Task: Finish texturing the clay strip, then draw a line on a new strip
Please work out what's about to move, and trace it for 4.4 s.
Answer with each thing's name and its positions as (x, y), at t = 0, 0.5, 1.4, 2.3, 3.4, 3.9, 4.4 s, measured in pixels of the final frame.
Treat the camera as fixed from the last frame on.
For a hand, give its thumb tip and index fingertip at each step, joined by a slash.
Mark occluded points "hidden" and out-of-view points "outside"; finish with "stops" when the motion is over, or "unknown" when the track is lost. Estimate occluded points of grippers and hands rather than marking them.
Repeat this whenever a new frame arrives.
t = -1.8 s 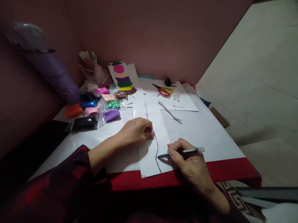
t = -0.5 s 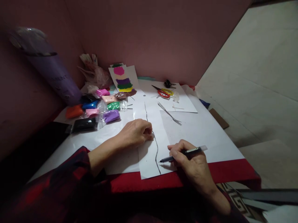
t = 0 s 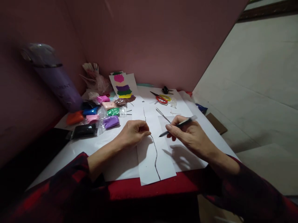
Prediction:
black marker pen: (178, 126) (169, 130) (166, 130) (172, 129) (170, 122) (172, 126) (180, 110)
left hand: (149, 133)/(148, 135) (137, 125)/(141, 125) (137, 128)/(141, 128) (137, 127)/(141, 127) (100, 98)/(104, 97) (83, 91)/(86, 91) (87, 96)/(91, 94)
right hand: (166, 125)/(172, 132) (160, 129)/(164, 135) (157, 128)/(161, 134) (161, 127)/(166, 133) (167, 115)/(165, 125) (170, 121)/(165, 129) (174, 106)/(173, 104)

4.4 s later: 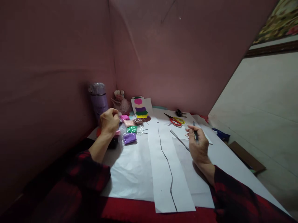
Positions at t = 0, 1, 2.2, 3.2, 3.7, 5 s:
black marker pen: (196, 133) (189, 136) (184, 149) (182, 149) (180, 145) (181, 145)
clear pen cap: hidden hidden (156, 131) (161, 140) (164, 145) (165, 145)
left hand: (117, 114)/(120, 112) (123, 126)/(124, 127) (161, 134)/(159, 131) (164, 136)/(157, 138) (167, 141)/(160, 144) (169, 143)/(160, 145)
right hand: (190, 129)/(188, 126) (182, 133)/(181, 131) (178, 147)/(176, 145) (174, 147)/(172, 144) (173, 143)/(169, 144) (173, 143)/(170, 144)

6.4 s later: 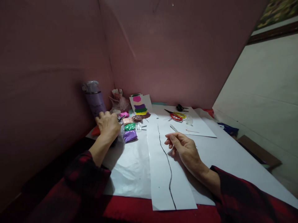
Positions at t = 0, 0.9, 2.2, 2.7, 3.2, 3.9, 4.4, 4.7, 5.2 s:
bag of brown clay: (137, 118) (135, 119) (124, 131) (140, 122) (156, 131) (157, 134) (159, 139) (159, 140) (159, 148)
bag of purple clay: (130, 136) (130, 138) hidden hidden (122, 133) stops
left hand: (117, 121)/(117, 120) (130, 121)/(130, 121) (129, 128)/(132, 127) (145, 126)/(143, 119) (159, 134)/(156, 128) (162, 138)/(159, 132) (165, 141)/(164, 136) (167, 140)/(164, 138) (164, 140)/(163, 141)
right hand: (169, 134)/(166, 138) (165, 138)/(164, 144) (165, 138)/(164, 144) (165, 138)/(164, 141) (171, 133)/(168, 137) (170, 135)/(170, 140) (171, 135)/(171, 143) (169, 135)/(170, 142) (166, 138)/(169, 145)

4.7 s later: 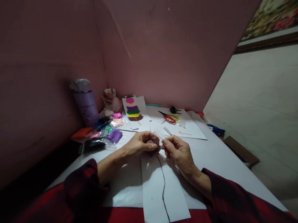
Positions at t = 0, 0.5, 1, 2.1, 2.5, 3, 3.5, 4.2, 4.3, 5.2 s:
bag of brown clay: (153, 146) (153, 153) (154, 153) (151, 151) (155, 149) (154, 146) (152, 147) (151, 149) (152, 146) (152, 143)
left hand: (161, 145)/(158, 142) (157, 144)/(157, 145) (163, 144)/(161, 145) (158, 134)/(153, 144) (163, 141)/(159, 146) (161, 141)/(158, 141) (160, 138)/(156, 138) (162, 141)/(156, 141) (163, 148)/(157, 140) (159, 151)/(158, 141)
right hand: (163, 139)/(164, 146) (160, 142)/(163, 149) (162, 139)/(165, 145) (159, 139)/(161, 149) (160, 138)/(163, 147) (163, 137)/(165, 146) (164, 141)/(158, 137) stops

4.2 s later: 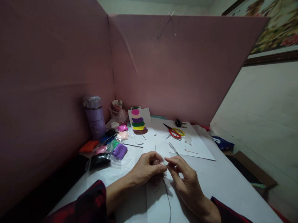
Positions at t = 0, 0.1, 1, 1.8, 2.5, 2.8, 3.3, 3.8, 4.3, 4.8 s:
bag of brown clay: (158, 172) (159, 169) (159, 165) (159, 165) (160, 172) (161, 172) (163, 162) (162, 162) (164, 163) (161, 159)
left hand: (169, 165)/(162, 161) (171, 173)/(164, 161) (166, 175)/(165, 162) (166, 169)/(163, 167) (167, 160)/(155, 170) (166, 158)/(155, 170) (169, 169)/(158, 174) (161, 174)/(158, 177) (160, 175)/(158, 178) (158, 169)/(155, 174)
right hand: (170, 164)/(165, 160) (172, 163)/(168, 159) (171, 163)/(166, 160) (173, 164)/(170, 171) (166, 170)/(166, 178) (164, 168)/(166, 170) (168, 171)/(169, 177) (168, 170)/(168, 178) (171, 172)/(171, 181) (171, 171)/(164, 169)

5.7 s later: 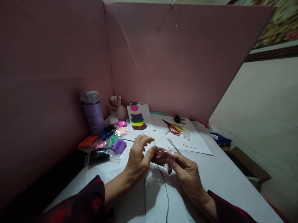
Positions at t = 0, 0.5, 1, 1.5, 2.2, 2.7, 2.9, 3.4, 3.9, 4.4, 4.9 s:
left hand: (156, 147)/(155, 145) (164, 153)/(160, 152) (164, 152)/(160, 151) (164, 153)/(159, 152) (164, 154)/(161, 153) (163, 150)/(161, 153) (163, 151)/(162, 154) (163, 151)/(164, 155) (163, 148)/(162, 154) (162, 148)/(161, 153) (163, 149)/(159, 150)
right hand: (167, 158)/(162, 153) (165, 159)/(161, 156) (166, 160)/(162, 155) (166, 163)/(163, 157) (165, 163)/(161, 154) (166, 162)/(162, 151) (167, 163)/(161, 153) (167, 160)/(164, 161) (167, 160)/(162, 152) (167, 160)/(162, 156) (168, 159)/(162, 153)

